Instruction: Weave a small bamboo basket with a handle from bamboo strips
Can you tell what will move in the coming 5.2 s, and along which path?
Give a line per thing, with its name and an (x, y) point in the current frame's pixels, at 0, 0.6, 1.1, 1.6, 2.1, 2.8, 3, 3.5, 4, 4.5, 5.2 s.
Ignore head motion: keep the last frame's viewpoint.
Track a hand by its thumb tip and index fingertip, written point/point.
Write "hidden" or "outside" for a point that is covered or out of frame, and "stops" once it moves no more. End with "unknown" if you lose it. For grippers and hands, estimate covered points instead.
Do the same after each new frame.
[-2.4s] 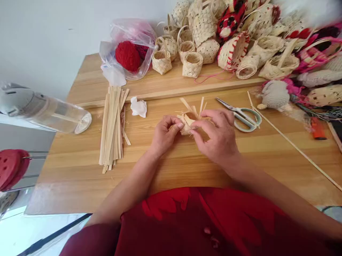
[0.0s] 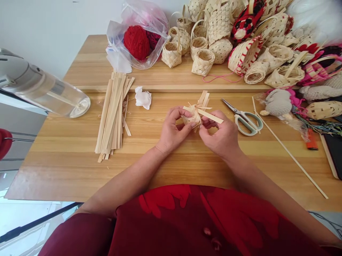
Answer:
small unfinished woven bamboo basket: (193, 118) (194, 118) (195, 118) (195, 119) (192, 118) (190, 119) (190, 119) (188, 120) (187, 119) (188, 118) (190, 119)
left hand: (196, 124)/(190, 117) (199, 124)/(188, 117) (197, 124)/(191, 119) (194, 125)/(192, 120) (194, 120)/(188, 117) (193, 116)/(187, 120) (192, 116)/(186, 120) (186, 115)/(182, 120) (182, 113)/(179, 119) (184, 111)/(179, 116) (188, 115)/(184, 120)
right hand: (201, 126)/(201, 121) (202, 126)/(203, 125) (201, 126)/(203, 122) (205, 128)/(201, 121) (201, 127)/(201, 121) (200, 125)/(200, 122) (200, 125)/(198, 124) (193, 124)/(196, 126) (191, 123)/(193, 127) (192, 124)/(195, 122) (192, 122)/(194, 124)

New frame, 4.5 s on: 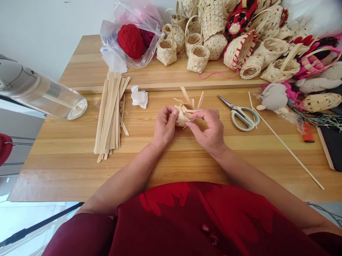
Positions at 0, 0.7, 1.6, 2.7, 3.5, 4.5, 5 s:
small unfinished woven bamboo basket: (183, 116) (186, 116) (185, 121) (185, 121) (188, 121) (186, 118) (184, 118)
left hand: (179, 108)/(175, 114) (184, 113)/(180, 118) (181, 110)/(177, 117) (183, 110)/(179, 118) (189, 116)/(188, 110) (189, 114)/(181, 112) (185, 111)/(178, 110)
right hand: (188, 121)/(191, 119) (188, 119)/(190, 121) (187, 121)/(189, 118) (187, 125)/(192, 125) (191, 122)/(192, 123) (195, 122)/(193, 124) (195, 124)/(191, 128)

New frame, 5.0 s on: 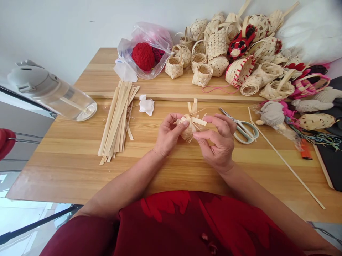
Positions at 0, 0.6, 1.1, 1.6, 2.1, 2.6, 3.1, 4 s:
small unfinished woven bamboo basket: (189, 127) (176, 118) (174, 117) (170, 113) (176, 117) (176, 117) (177, 118) (180, 120)
white-handled scissors: (239, 126) (236, 124) (229, 132) (205, 153) (197, 149) (197, 149) (199, 148) (204, 148)
left hand: (190, 121)/(183, 120) (172, 110)/(169, 110) (168, 108)/(167, 109) (163, 104)/(162, 106) (170, 108)/(171, 109) (171, 109)/(171, 110) (173, 109)/(172, 111) (176, 112)/(175, 112)
right hand: (199, 134)/(195, 137) (228, 128)/(232, 121) (224, 140)/(226, 137) (218, 156)/(198, 160) (212, 148)/(188, 160) (208, 154)/(190, 158) (212, 149)/(192, 157) (215, 147)/(195, 157)

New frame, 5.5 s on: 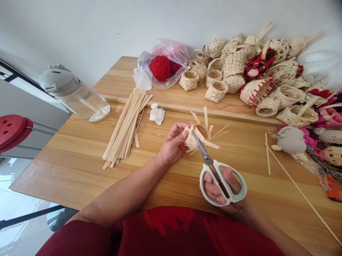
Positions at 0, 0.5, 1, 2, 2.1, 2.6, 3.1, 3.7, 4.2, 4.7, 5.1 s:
small unfinished woven bamboo basket: (193, 139) (189, 134) (189, 134) (189, 134) (189, 134) (189, 132) (189, 133) (188, 133) (193, 137) (197, 144) (204, 145)
white-handled scissors: (215, 173) (210, 179) (209, 175) (207, 174) (207, 174) (208, 175) (208, 175) (223, 161) (257, 147) (262, 150) (262, 150)
left hand: (190, 132)/(186, 129) (186, 126)/(182, 125) (186, 126)/(184, 126) (189, 129)/(184, 125) (189, 129)/(184, 125) (188, 129)/(184, 125) (188, 129)/(184, 125) (178, 121)/(183, 122) (187, 129)/(187, 126) (193, 134)/(195, 126) (198, 137)/(201, 130)
right hand: (229, 168)/(205, 176) (224, 184)/(199, 184) (223, 175)/(201, 181) (214, 180)/(199, 184) (212, 177)/(198, 182) (212, 176)/(199, 182) (206, 177)/(201, 184) (214, 164)/(215, 162) (251, 154)/(254, 157) (205, 159)/(225, 126) (204, 151)/(212, 135)

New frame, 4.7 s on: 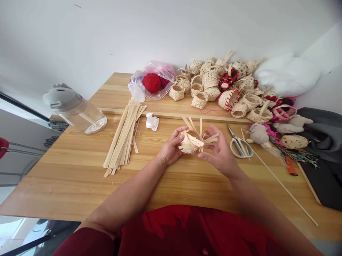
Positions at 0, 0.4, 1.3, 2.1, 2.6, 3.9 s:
small unfinished woven bamboo basket: (190, 143) (196, 143) (198, 144) (197, 145) (196, 146) (193, 142)
left hand: (186, 135)/(187, 129) (190, 137)/(192, 131) (195, 146)/(195, 135) (194, 142)/(196, 134) (196, 145)/(194, 136) (198, 153)/(194, 134)
right hand: (198, 154)/(210, 127) (196, 147)/(201, 135) (197, 149)/(199, 132) (200, 146)/(198, 133) (197, 145)/(196, 133) (200, 147)/(197, 131)

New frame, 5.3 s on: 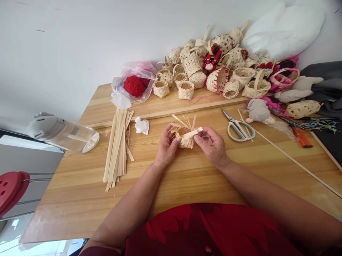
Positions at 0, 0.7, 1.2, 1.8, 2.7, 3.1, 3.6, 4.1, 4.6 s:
small unfinished woven bamboo basket: (186, 139) (185, 139) (182, 138) (183, 138) (189, 143) (191, 144) (191, 144) (188, 143) (186, 144)
left hand: (181, 137)/(174, 123) (183, 141)/(177, 123) (182, 142)/(172, 122) (190, 147)/(185, 136) (185, 145)/(182, 147) (187, 144)/(183, 142) (190, 148)/(185, 145) (189, 146)/(185, 147) (191, 151)/(188, 144)
right hand: (195, 136)/(195, 131) (193, 140)/(194, 137) (193, 142)/(193, 132) (195, 138)/(195, 140) (195, 140)/(192, 141) (195, 139)/(194, 142) (195, 143)/(194, 141) (193, 143)/(190, 144) (192, 145)/(194, 147)

